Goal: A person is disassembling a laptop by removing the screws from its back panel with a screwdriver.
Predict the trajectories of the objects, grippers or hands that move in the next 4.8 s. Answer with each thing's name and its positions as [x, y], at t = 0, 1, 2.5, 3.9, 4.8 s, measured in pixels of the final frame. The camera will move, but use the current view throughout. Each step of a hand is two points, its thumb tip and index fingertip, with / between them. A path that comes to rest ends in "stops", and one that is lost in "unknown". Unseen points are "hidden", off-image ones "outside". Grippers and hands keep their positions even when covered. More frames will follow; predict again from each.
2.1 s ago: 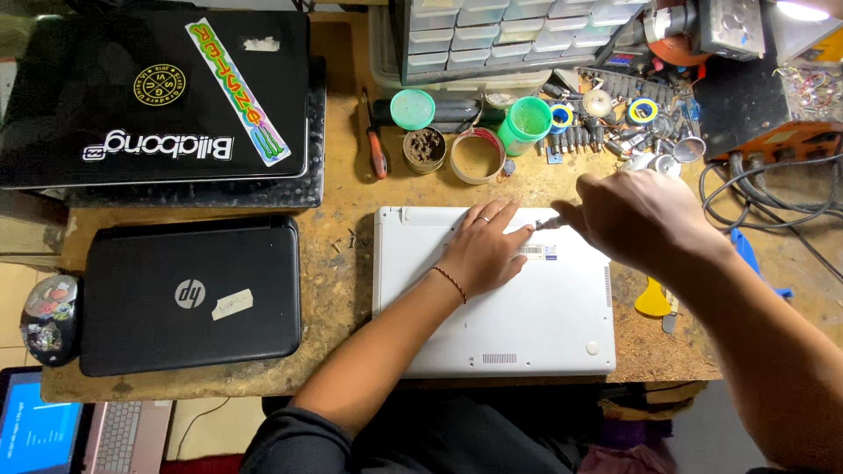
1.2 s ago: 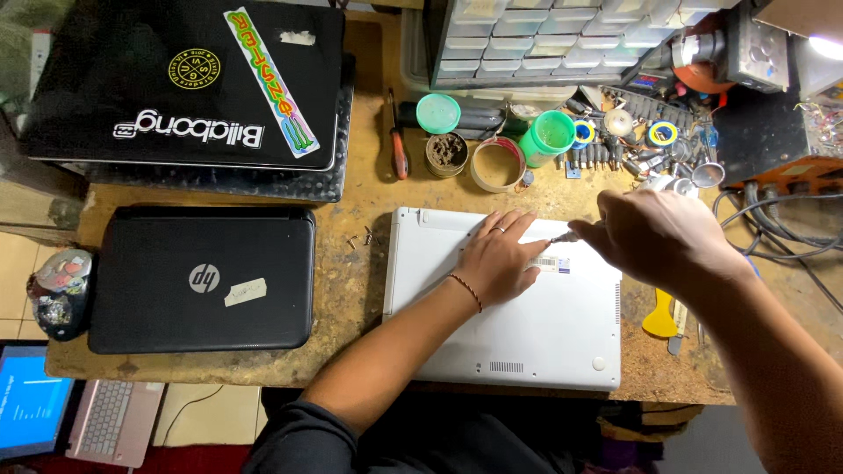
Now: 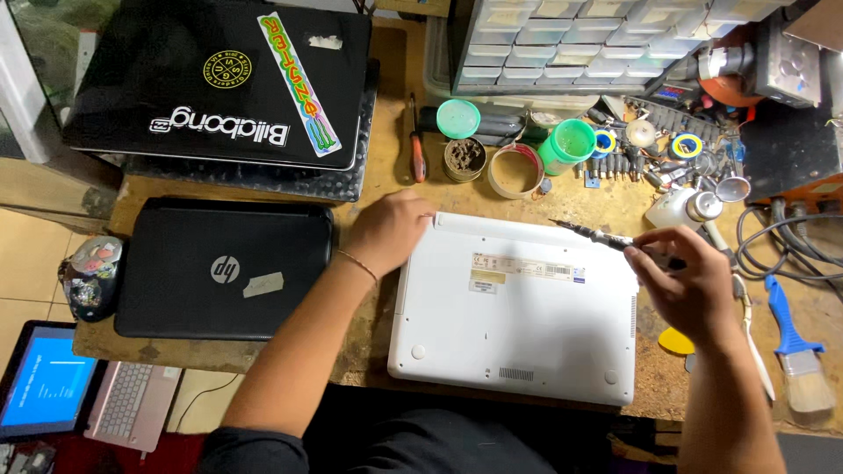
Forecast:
black and silver precision screwdriver: [616, 242] [538, 282] [476, 318] [387, 311] [392, 316]
small screw: hidden [463, 260] [410, 319] hidden hidden
left hand: [421, 215]/[433, 222] [453, 263]/[457, 258] [393, 311]/[399, 297] [433, 342]/[410, 265] [404, 328]/[396, 236]
right hand: [629, 252]/[638, 250] [549, 288]/[568, 282] [484, 322]/[494, 310] [408, 322]/[426, 312] [394, 322]/[404, 288]

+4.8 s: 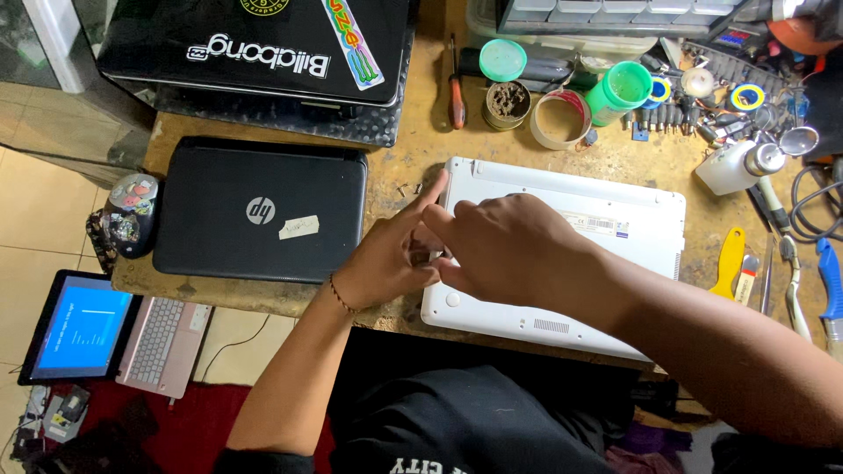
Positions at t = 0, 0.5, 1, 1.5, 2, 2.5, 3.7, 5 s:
left hand: [443, 270]/[439, 174] [444, 279]/[437, 172] [457, 281]/[448, 176] [452, 268]/[451, 188] [449, 269]/[457, 185] [441, 278]/[465, 195] [451, 279]/[456, 266] [447, 266]/[460, 247]
right hand: [437, 259]/[447, 227] [451, 258]/[448, 236] [446, 241]/[463, 231] [446, 250]/[462, 232] [451, 267]/[450, 228] [451, 254]/[467, 237] [449, 259]/[468, 252] [453, 263]/[456, 239]

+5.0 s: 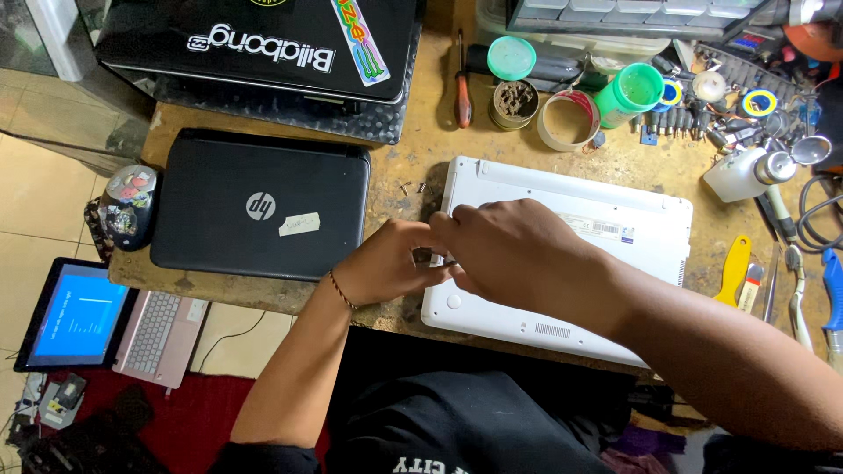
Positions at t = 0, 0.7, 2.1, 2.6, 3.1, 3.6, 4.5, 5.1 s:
black and silver precision screwdriver: [448, 262] [437, 259] [634, 223] [635, 225] [623, 236] [617, 246] [779, 312] [765, 333]
small screw: hidden hidden hidden [424, 175] [521, 205] [536, 223] [692, 283] [696, 310]
left hand: [450, 268]/[464, 249] [447, 274]/[460, 263] [402, 181]/[398, 195] [418, 175]/[429, 170] [509, 209]/[518, 208] [525, 223]/[535, 220] [632, 311]/[664, 266] [639, 326]/[659, 308]
right hand: [456, 266]/[460, 241] [455, 266]/[461, 243] [654, 229]/[661, 235] [655, 231]/[661, 236] [633, 242]/[657, 245] [619, 252]/[642, 249] [779, 311]/[818, 321] [758, 337]/[792, 339]

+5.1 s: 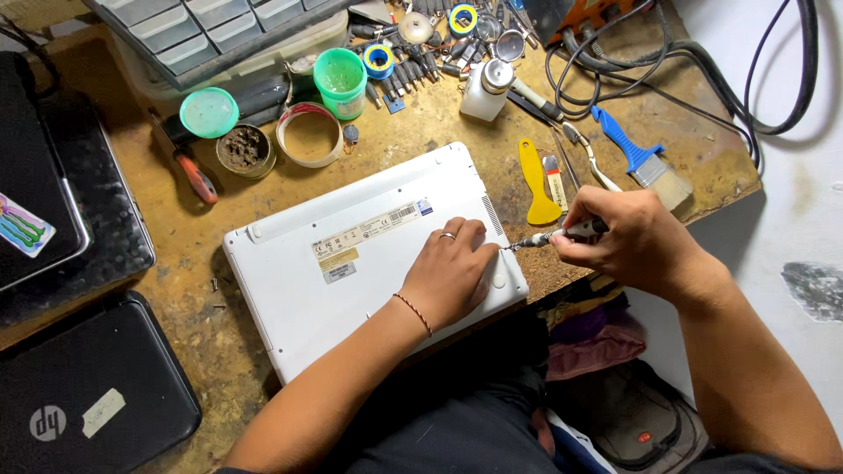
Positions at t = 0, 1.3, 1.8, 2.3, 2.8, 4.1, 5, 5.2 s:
black and silver precision screwdriver: [558, 236] [525, 237] [523, 235] [531, 235] [527, 225] [530, 244] [482, 205] [483, 196]
white laptop: [377, 263] [377, 263] [377, 263] [377, 263] [377, 263] [377, 263] [386, 247] [387, 240]
left hand: [484, 279]/[489, 254] [522, 250]/[498, 152] [538, 254]/[535, 158] [526, 249]/[532, 159] [544, 256]/[551, 176] [442, 237]/[423, 176] [335, 319]/[283, 281] [324, 309]/[278, 274]
right hand: [557, 242]/[577, 230] [518, 236]/[536, 210] [528, 237]/[541, 223] [513, 239]/[524, 188] [538, 229]/[542, 198] [527, 250]/[550, 242] [499, 212]/[499, 219] [493, 203]/[497, 207]

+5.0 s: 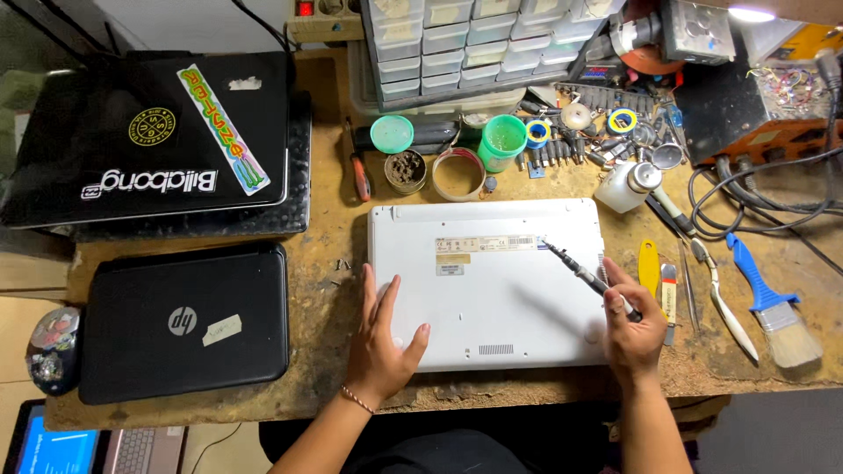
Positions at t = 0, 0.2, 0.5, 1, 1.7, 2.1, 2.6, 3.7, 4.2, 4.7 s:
black and silver precision screwdriver: [593, 280] [594, 273] [578, 258] [452, 248] [452, 256] [449, 258] [447, 262] [448, 280] [412, 345] [405, 345]
small screw: hidden hidden hidden hidden hidden hidden [351, 267] [380, 289] [361, 365] [358, 366]
left hand: [425, 328]/[396, 279] [419, 316]/[394, 272] [338, 267]/[335, 248] [336, 269]/[342, 263] [339, 270]/[343, 270] [334, 266]/[339, 265] [350, 270]/[353, 267] [353, 303]/[361, 283] [365, 365]/[369, 358] [369, 368]/[372, 363]
right hand: [609, 292]/[605, 299] [604, 282]/[604, 287] [586, 270]/[603, 269] [462, 255]/[474, 246] [462, 264]/[476, 252] [460, 265]/[473, 252] [460, 264]/[473, 251] [461, 273]/[472, 268] [421, 345]/[428, 340] [413, 346]/[415, 336]

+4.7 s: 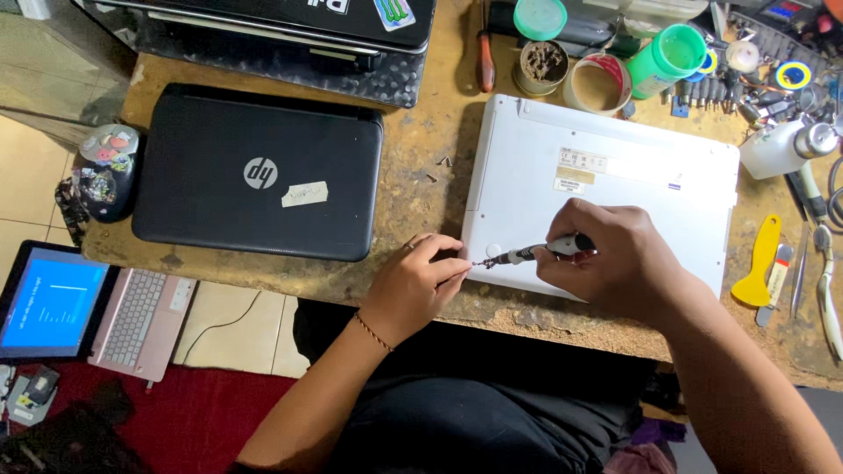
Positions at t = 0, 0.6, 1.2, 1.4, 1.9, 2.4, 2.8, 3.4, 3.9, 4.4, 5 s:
black and silver precision screwdriver: [537, 252] [513, 269] [490, 272] [490, 263] [492, 262] [494, 262] [492, 260] [491, 259] [491, 258] hidden hidden
left hand: [459, 275]/[464, 270] [468, 285]/[459, 253] [486, 282]/[457, 248] [495, 280]/[454, 245] [494, 288]/[491, 224] [498, 278]/[512, 233] [500, 273]/[512, 181] [508, 271]/[502, 164] [487, 278]/[483, 156] [488, 257]/[489, 157] [425, 178]/[436, 174]
right hand: [547, 255]/[556, 243] [514, 280]/[519, 269] [488, 276]/[514, 255] [486, 285]/[504, 239] [477, 258]/[505, 241] [489, 279]/[507, 240] [496, 279]/[495, 211] [484, 267]/[506, 240] [483, 278]/[501, 228] [485, 262]/[520, 246] [486, 273]/[511, 263]

